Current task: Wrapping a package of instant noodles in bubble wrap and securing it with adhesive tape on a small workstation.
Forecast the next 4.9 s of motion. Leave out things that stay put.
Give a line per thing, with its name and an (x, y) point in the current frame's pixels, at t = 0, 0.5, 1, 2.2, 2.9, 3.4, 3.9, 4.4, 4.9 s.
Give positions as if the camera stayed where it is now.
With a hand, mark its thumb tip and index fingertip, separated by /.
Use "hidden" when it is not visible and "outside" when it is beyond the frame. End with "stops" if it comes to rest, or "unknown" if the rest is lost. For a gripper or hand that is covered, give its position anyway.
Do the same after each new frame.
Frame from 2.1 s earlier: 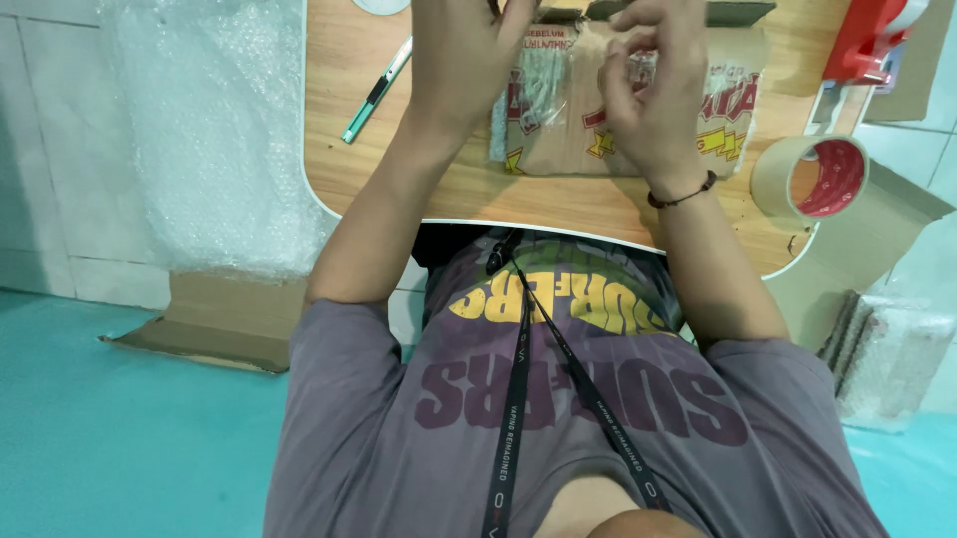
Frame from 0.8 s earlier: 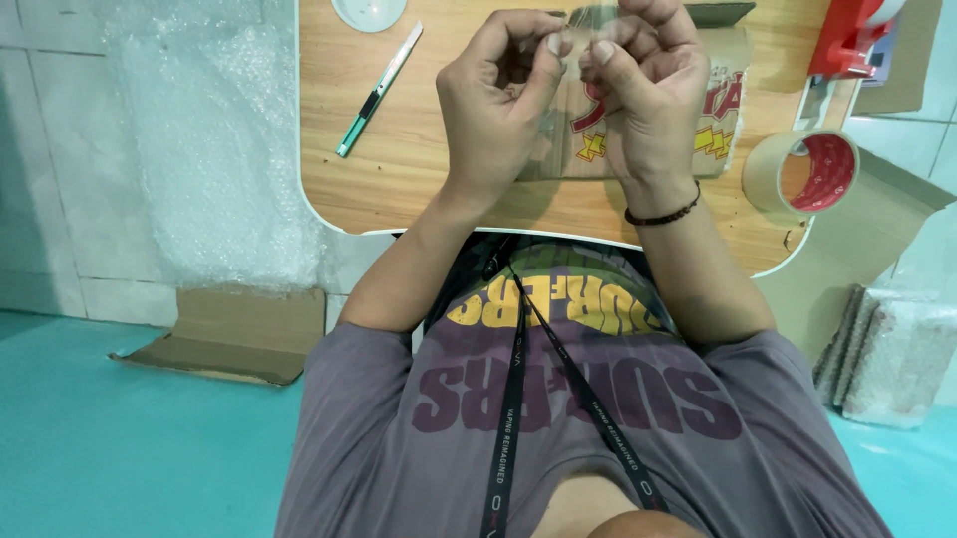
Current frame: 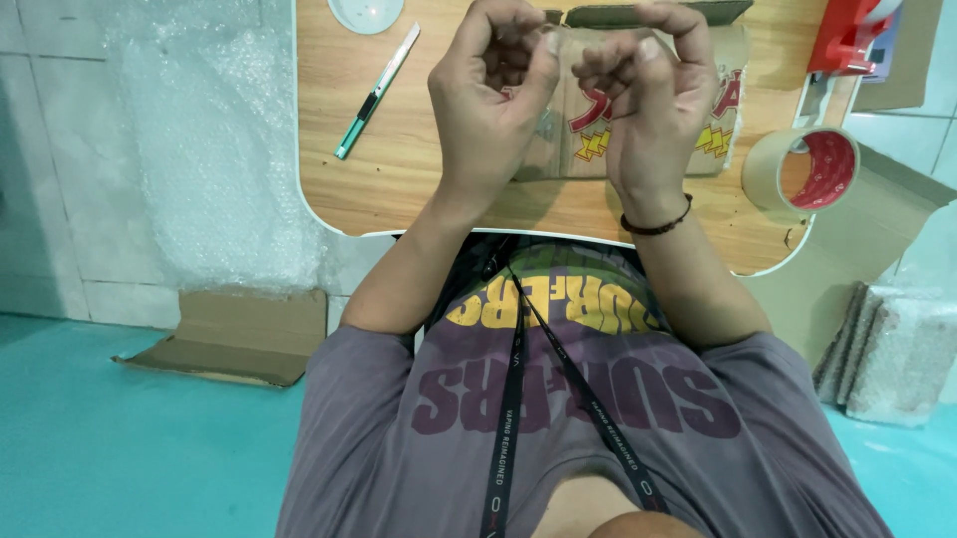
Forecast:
cardboard-wrapped noodle package: (616, 97) (616, 97) (616, 97) (616, 97) (616, 97) (608, 102) (610, 109) (614, 112) (582, 56)
strip of clear tape: (576, 45) (601, 54) (569, 37) hidden hidden (529, 69) (528, 117) (430, 54) (548, 104)
left hand: (551, 36)/(542, 29) (596, 28)/(548, 37) (590, 23)/(536, 34) unknown
right hand: (647, 41)/(642, 19) (635, 31)/(619, 43) (614, 60)/outside unknown

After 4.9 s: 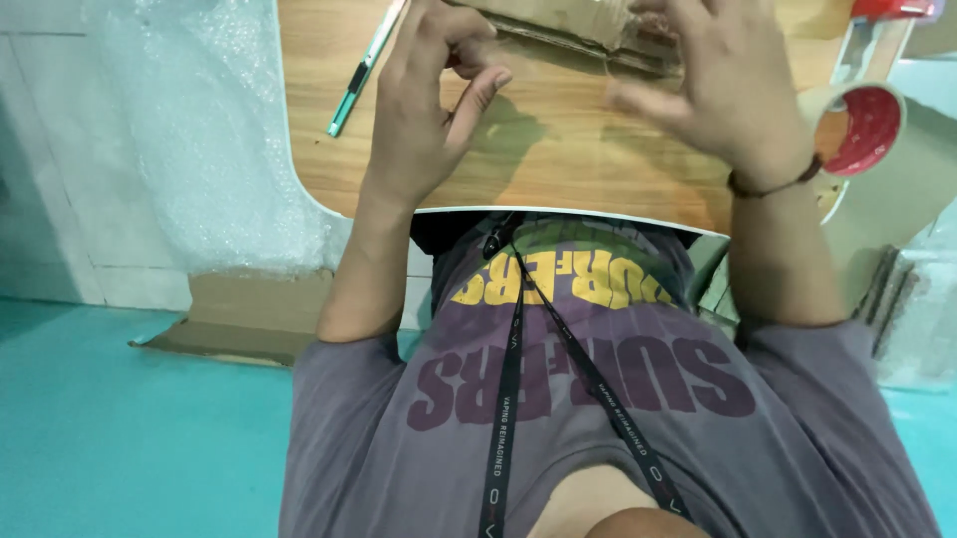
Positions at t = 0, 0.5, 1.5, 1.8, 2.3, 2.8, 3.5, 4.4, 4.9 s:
cardboard-wrapped noodle package: (583, 7) (576, 2) (576, 2) (576, 2) (576, 2) outside outside stops
strip of clear tape: (544, 66) (656, 109) (667, 111) (664, 106) (663, 71) (671, 39) (672, 37) stops
left hand: (504, 61)/(487, 42) (667, 95)/(704, 49) (672, 83)/(720, 46) (663, 100)/(710, 60) (640, 80)/(688, 37) (641, 52)/(659, 18) (643, 54)/(672, 4) (644, 49)/(670, 9) unknown
right hand: (594, 127)/(648, 21) (673, 112)/(674, 83) (644, 136)/(680, 95) (648, 113)/(670, 88) (665, 78)/(682, 44) (680, 29)/(687, 27) (694, 29)/(689, 16) (706, 33)/(687, 23) (672, 46)/(696, 31)

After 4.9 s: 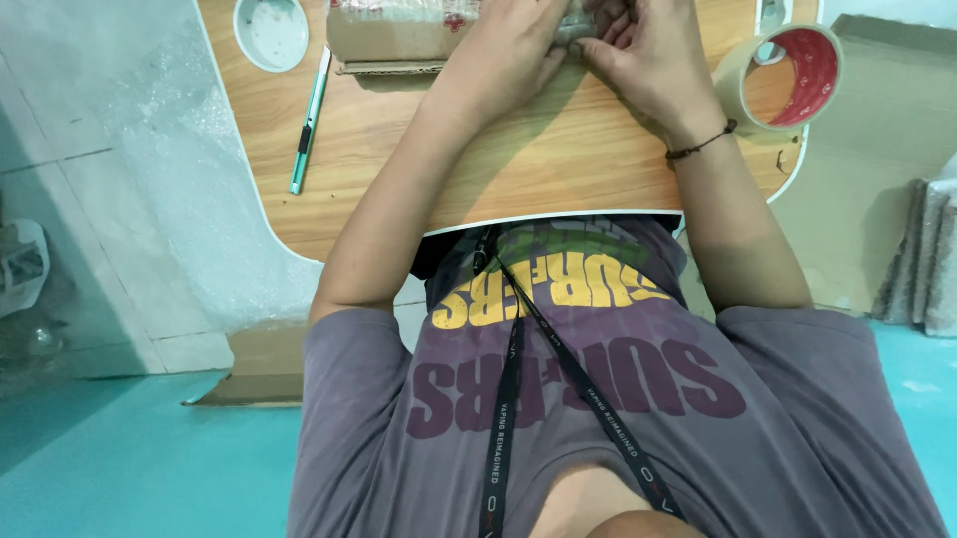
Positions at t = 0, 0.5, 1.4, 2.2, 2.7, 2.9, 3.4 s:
cardboard-wrapped noodle package: (471, 15) (470, 18) (462, 22) (463, 26) (462, 23) (457, 26) (450, 32)
right hand: (583, 44)/(598, 26) (578, 50)/(582, 31) (585, 27)/(584, 30) (582, 45)/(586, 31) (569, 35)/(586, 30) (559, 34)/(579, 34) (565, 34)/(580, 35)

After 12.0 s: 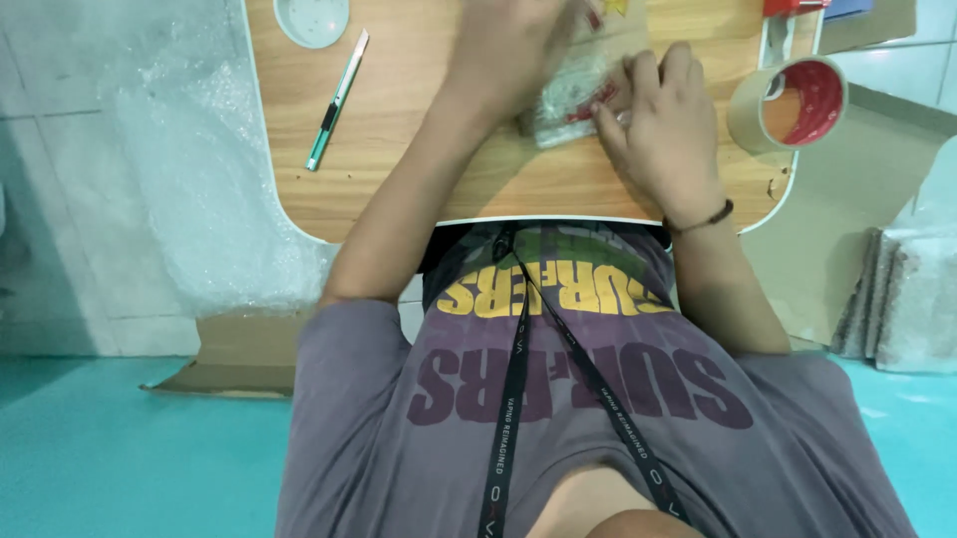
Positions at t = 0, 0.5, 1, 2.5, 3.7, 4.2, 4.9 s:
cardboard-wrapped noodle package: (586, 52) (558, 57) (532, 61) (536, 69) (534, 82) stops
tape roll with red core: (788, 108) (788, 108) (788, 108) (788, 108) (728, 120) (630, 156) (611, 150)
right hand: (596, 108)/(638, 80) (505, 180)/(495, 148) (573, 102)/outside (571, 121)/(604, 39) (692, 169)/(794, 48) (622, 214)/(649, 90) (601, 204)/(629, 178)

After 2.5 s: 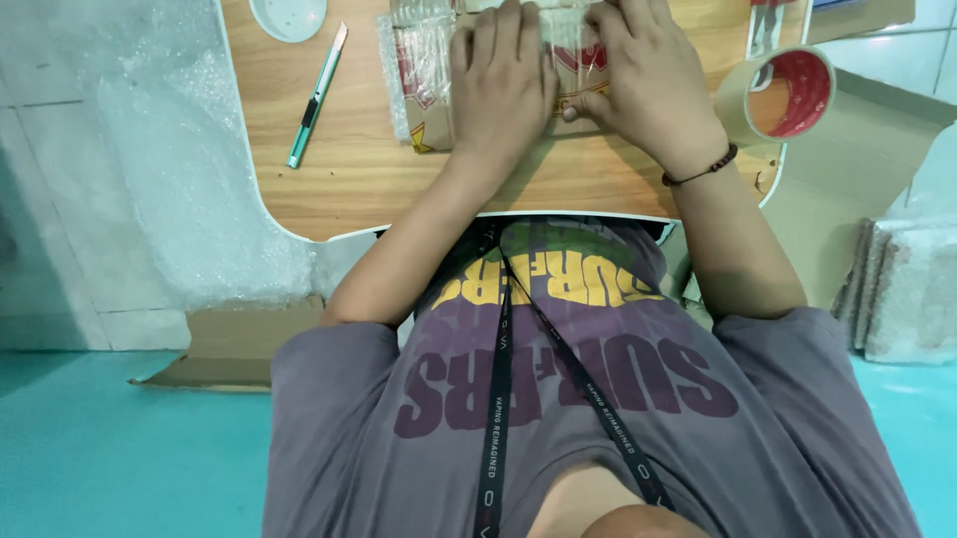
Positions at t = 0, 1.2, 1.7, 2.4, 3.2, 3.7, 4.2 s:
tape roll with red core: (776, 96) (721, 115) (621, 152) (602, 146) (577, 167) (565, 184) (555, 179)
left hand: (546, 62)/(528, 8) (658, 163)/(663, 20) (585, 143)/(595, 121) (570, 122)/(568, 115) (545, 123)/(542, 131) (540, 136)/(533, 140) (557, 75)/(544, 78)
right hand: (564, 115)/(596, 31) (685, 165)/(787, 41) (613, 211)/(640, 86) (591, 202)/(620, 175) (584, 177)/(615, 99) (555, 224)/(586, 116) (546, 233)/(543, 128)

